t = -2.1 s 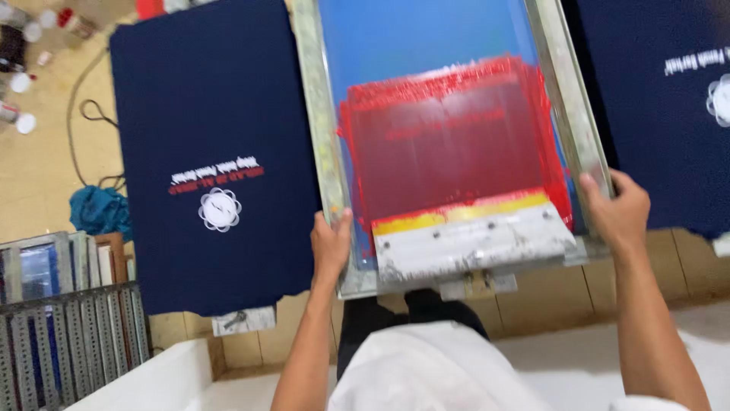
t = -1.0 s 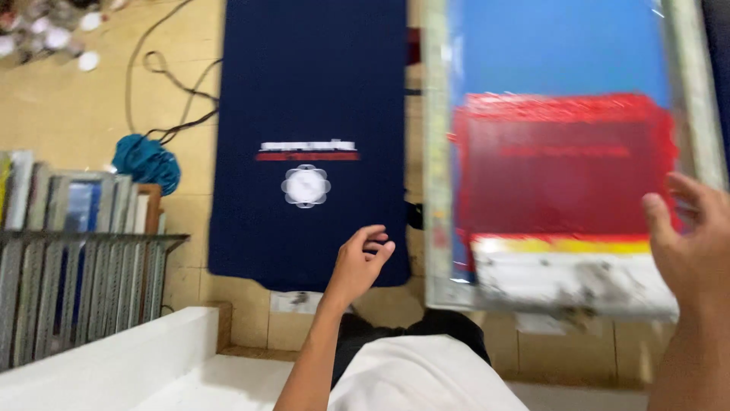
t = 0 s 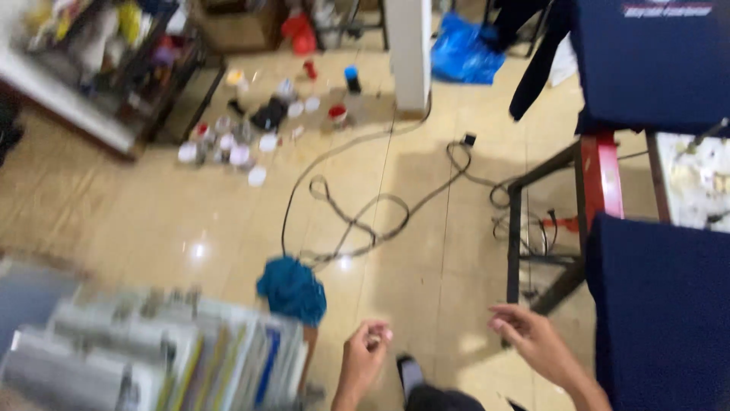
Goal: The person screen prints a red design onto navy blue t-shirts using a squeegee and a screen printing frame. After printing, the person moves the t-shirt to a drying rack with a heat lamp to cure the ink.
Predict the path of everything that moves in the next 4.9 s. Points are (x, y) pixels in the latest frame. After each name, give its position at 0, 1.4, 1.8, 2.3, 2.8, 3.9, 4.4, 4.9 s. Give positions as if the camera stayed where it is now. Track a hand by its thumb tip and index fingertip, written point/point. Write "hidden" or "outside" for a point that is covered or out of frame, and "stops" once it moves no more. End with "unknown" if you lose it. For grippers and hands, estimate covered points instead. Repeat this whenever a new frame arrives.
left hand: (388, 334)/(387, 327) outside outside outside outside unknown
right hand: (492, 325)/(486, 312) outside outside outside outside outside outside outside

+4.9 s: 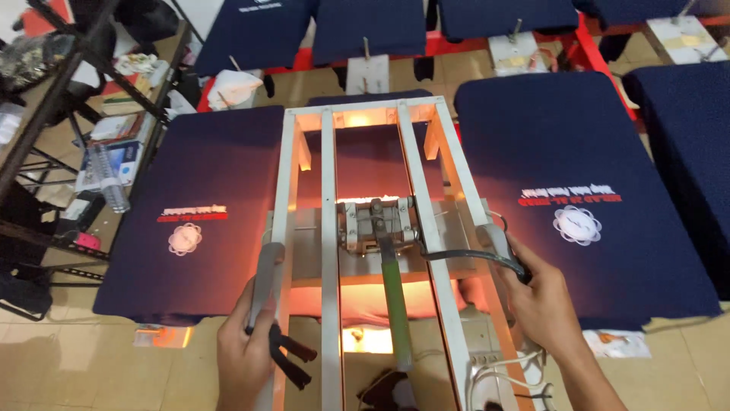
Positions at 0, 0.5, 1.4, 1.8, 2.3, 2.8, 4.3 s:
white-framed heat lamp: (382, 245) (513, 237) (565, 157) (578, 165) (547, 167) (484, 157) (484, 157)
left hand: (269, 301)/(274, 264) (443, 281)/(425, 252) (526, 178)/(510, 156) (532, 174)/(509, 156) (513, 173)/(499, 154) outside outside
right hand: (499, 267)/(500, 234) (701, 240)/(688, 203) outside (666, 229)/(655, 197) outside outside outside

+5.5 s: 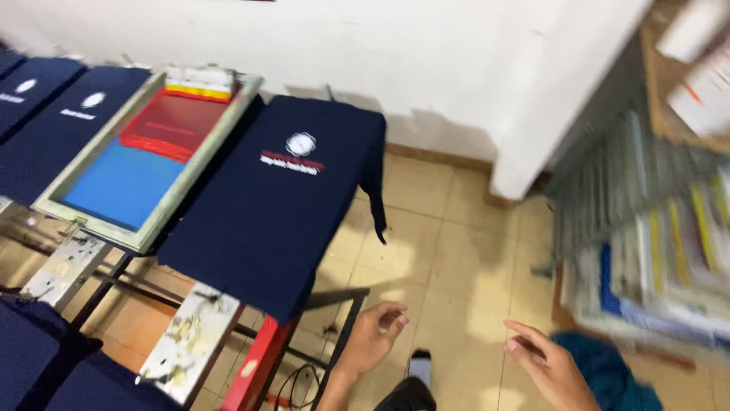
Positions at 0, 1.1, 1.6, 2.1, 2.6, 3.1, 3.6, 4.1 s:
screen printing frame with blue mesh: (152, 154) (152, 154) (97, 124) (75, 136) (75, 144) (76, 147) (71, 148) (68, 153)
metal squeegee with yellow blade: (200, 83) (200, 83) (200, 83) (200, 83) (200, 83) (200, 83) (200, 83) (122, 102)
left hand: (406, 318)/(407, 310) (324, 39)/(325, 45) (172, 51)/(176, 78) (144, 66)/(148, 85) (144, 72)/(147, 92) (140, 74)/(144, 93) (130, 70)/(138, 92) (117, 73)/(100, 81)
right hand: (513, 347)/(507, 327) (363, 31)/(355, 35) (137, 20)/(141, 30) (113, 55)/(119, 61) (114, 63)/(117, 63) (110, 64)/(113, 63) (111, 63)/(114, 66) (91, 71)/(81, 79)

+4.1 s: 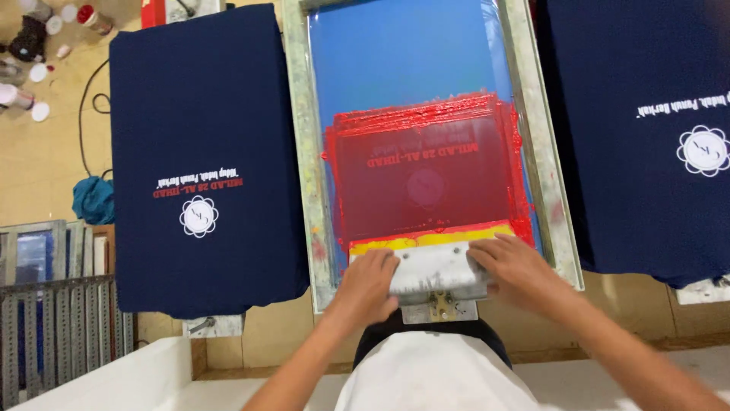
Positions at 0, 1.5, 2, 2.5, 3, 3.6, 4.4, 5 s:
metal squeegee with yellow blade: (436, 265) (424, 147) (429, 227) (434, 267) (425, 172) (431, 216) (436, 282) (433, 234)
left hand: (390, 299)/(396, 260) (371, 145)/(380, 137) (379, 236)/(384, 231) (390, 271)/(399, 255) (377, 169)/(385, 157) (380, 212)/(389, 199) (374, 280)/(393, 255) (379, 241)/(392, 220)
right hand: (490, 288)/(471, 253) (474, 139)/(469, 124) (482, 229)/(479, 223) (493, 276)/(470, 255) (473, 162)/(458, 150) (482, 203)/(466, 192) (498, 281)/(464, 255) (497, 234)/(468, 215)

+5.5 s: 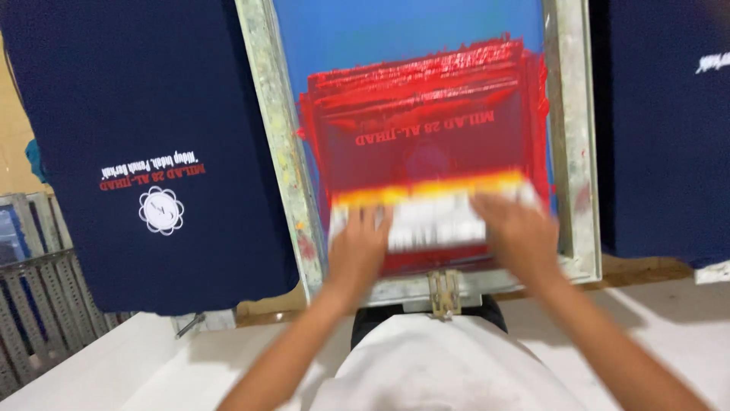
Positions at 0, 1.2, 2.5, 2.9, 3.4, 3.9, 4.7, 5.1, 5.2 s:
screen printing frame with blue mesh: (420, 91) (420, 91) (429, 103) (433, 102) (462, 94) (441, 98) (445, 126) stops
metal squeegee with yellow blade: (433, 215) (437, 227) (454, 274) stops
left hand: (375, 227)/(389, 208) (387, 252)/(399, 241) (303, 254)/(300, 249) (285, 244)/(308, 265) (293, 246)/(320, 269) (283, 246)/(304, 263) (277, 252)/(304, 273) stops
right hand: (497, 215)/(478, 205) (508, 243)/(482, 226) (603, 234)/(622, 210) (630, 205)/(598, 224) (686, 199)/(670, 242) (626, 180)/(605, 184) (642, 215)/(630, 254) (643, 215)/(631, 247) (646, 217)/(639, 260)

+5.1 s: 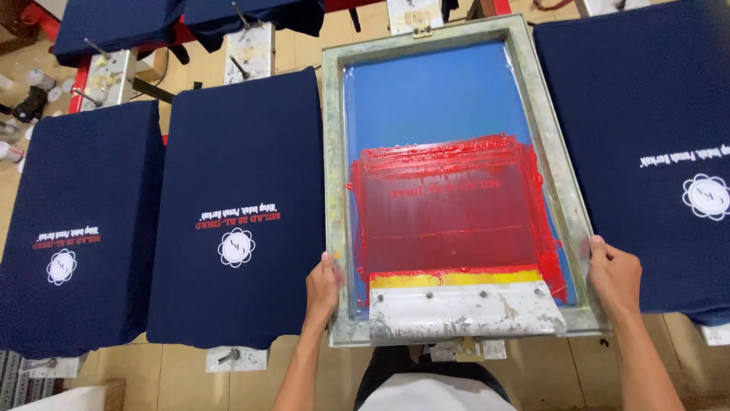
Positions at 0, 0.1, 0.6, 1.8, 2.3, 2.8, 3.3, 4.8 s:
screen printing frame with blue mesh: (445, 171) (444, 171) (449, 178) (300, 213) hidden hidden hidden hidden
left hand: (323, 255)/(340, 282) (324, 255)/(340, 283) (330, 258)/(344, 283) (136, 337)/(137, 324) outside outside outside outside
right hand: (597, 239)/(598, 268) (597, 238)/(602, 272) (595, 236)/(606, 267) (224, 308)/(222, 298) (17, 356)/(23, 355) outside outside outside

